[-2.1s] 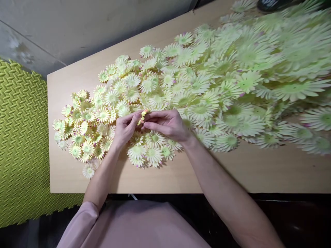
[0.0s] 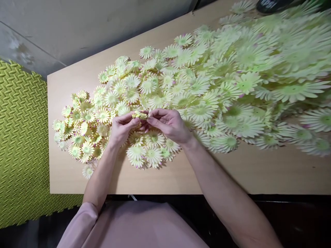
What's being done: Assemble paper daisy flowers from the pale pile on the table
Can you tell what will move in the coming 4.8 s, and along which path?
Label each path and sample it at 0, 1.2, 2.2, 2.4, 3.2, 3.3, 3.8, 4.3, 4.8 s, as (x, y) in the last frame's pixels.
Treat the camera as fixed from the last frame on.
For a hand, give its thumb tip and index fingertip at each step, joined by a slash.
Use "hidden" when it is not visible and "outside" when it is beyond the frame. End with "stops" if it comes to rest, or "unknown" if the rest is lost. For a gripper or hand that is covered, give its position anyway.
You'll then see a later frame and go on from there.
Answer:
small stack of yellow daisy petal layers: (139, 116) (141, 115) (145, 117) (144, 117) (146, 117) (146, 117) (143, 116) (128, 112) (141, 115)
left hand: (140, 120)/(141, 115) (141, 123)/(137, 112) (145, 125)/(141, 112) (144, 124)/(141, 111) (146, 125)/(142, 112) (146, 125)/(142, 112) (144, 121)/(140, 111) (128, 114)/(130, 114) (143, 122)/(139, 112)
right hand: (148, 121)/(146, 122) (171, 98)/(171, 100) (148, 121)/(148, 121) (148, 120)/(148, 121) (151, 118)/(148, 123) (151, 117)/(148, 123) (150, 117)/(148, 119) (154, 118)/(151, 118) (163, 108)/(158, 119)

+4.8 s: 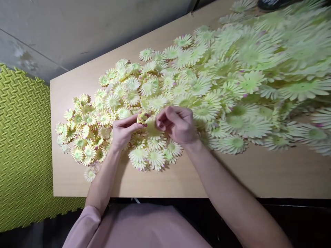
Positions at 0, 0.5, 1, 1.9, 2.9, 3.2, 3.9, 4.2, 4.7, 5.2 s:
small stack of yellow daisy petal layers: (142, 118) (147, 121) stops
left hand: (144, 125)/(139, 114) (149, 128)/(145, 116) stops
right hand: (164, 110)/(159, 121) (148, 126)/(148, 124) (150, 124)/(148, 122) (150, 123)/(148, 125) (151, 123)/(146, 122) (150, 122)/(147, 123) (151, 120)/(148, 125) (151, 121)/(148, 124) (153, 119)/(147, 124) (151, 122)/(147, 124)

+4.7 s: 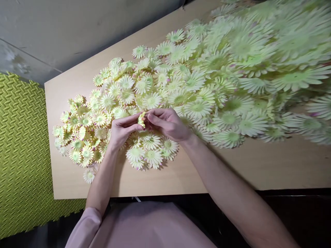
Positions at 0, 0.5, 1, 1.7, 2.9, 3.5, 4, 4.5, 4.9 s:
small stack of yellow daisy petal layers: (142, 120) (142, 120) (143, 120) (142, 119) (138, 113) (142, 114) (141, 114) (141, 114) (130, 112)
left hand: (143, 128)/(139, 114) (144, 128)/(140, 114) (144, 127)/(140, 114) (144, 128)/(140, 114) (138, 120)/(135, 110) (143, 123)/(139, 111) (142, 122)/(138, 111) (142, 122)/(138, 111) (129, 115)/(129, 115)
right hand: (147, 118)/(143, 123) (146, 121)/(143, 123) (146, 121)/(142, 122) (145, 123)/(143, 122) (144, 115)/(141, 119) (150, 109)/(148, 121) (146, 116)/(144, 117) (144, 118)/(143, 119) (144, 120)/(142, 122)

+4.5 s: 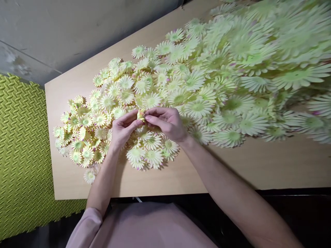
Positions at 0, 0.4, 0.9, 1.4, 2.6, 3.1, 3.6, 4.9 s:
small stack of yellow daisy petal layers: (141, 114) (130, 113) (122, 112) (132, 112) (141, 119) stops
left hand: (142, 123)/(138, 111) (129, 115)/(129, 115) (124, 115)/(126, 117) (132, 118)/(129, 111) (142, 126)/(137, 114) (142, 125)/(139, 114) stops
right hand: (144, 118)/(143, 119) (144, 120)/(141, 122) (148, 126)/(146, 127) (161, 102)/(155, 118) (146, 120)/(145, 125) (145, 120)/(142, 122) (146, 116)/(144, 124) (146, 118)/(141, 121)

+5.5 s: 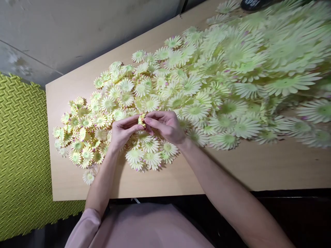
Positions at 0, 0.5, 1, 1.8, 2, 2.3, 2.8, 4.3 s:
small stack of yellow daisy petal layers: (142, 121) (142, 121) (141, 121) (142, 121) (142, 121) (141, 121) (138, 118) (129, 115)
left hand: (144, 128)/(141, 116) (144, 128)/(140, 117) (144, 128)/(140, 116) (144, 129)/(140, 116) (143, 128)/(140, 116) (143, 128)/(140, 116) (137, 124)/(136, 116) (134, 120)/(129, 114)
right hand: (145, 121)/(143, 125) (145, 122)/(142, 124) (144, 123)/(142, 123) (143, 122)/(142, 124) (145, 121)/(143, 127) (143, 124)/(142, 124) (145, 120)/(142, 123) (148, 118)/(149, 121)

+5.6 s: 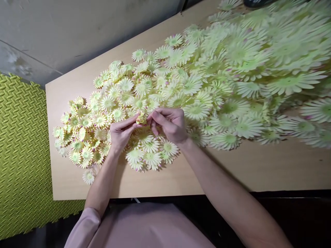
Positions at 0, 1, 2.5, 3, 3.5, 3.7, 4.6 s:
small stack of yellow daisy petal layers: (142, 118) (141, 121) (143, 121) (142, 122) (142, 120) (142, 122) (133, 117)
left hand: (141, 126)/(136, 117) (141, 127)/(137, 117) (143, 127)/(139, 117) (143, 129)/(141, 118) (142, 127)/(140, 116) (141, 127)/(139, 117) (136, 119)/(131, 119)
right hand: (152, 116)/(149, 123) (145, 122)/(144, 123) (144, 121)/(145, 126) (145, 122)/(144, 125) (145, 117)/(144, 124) (144, 119)/(143, 125) (143, 122)/(143, 128)

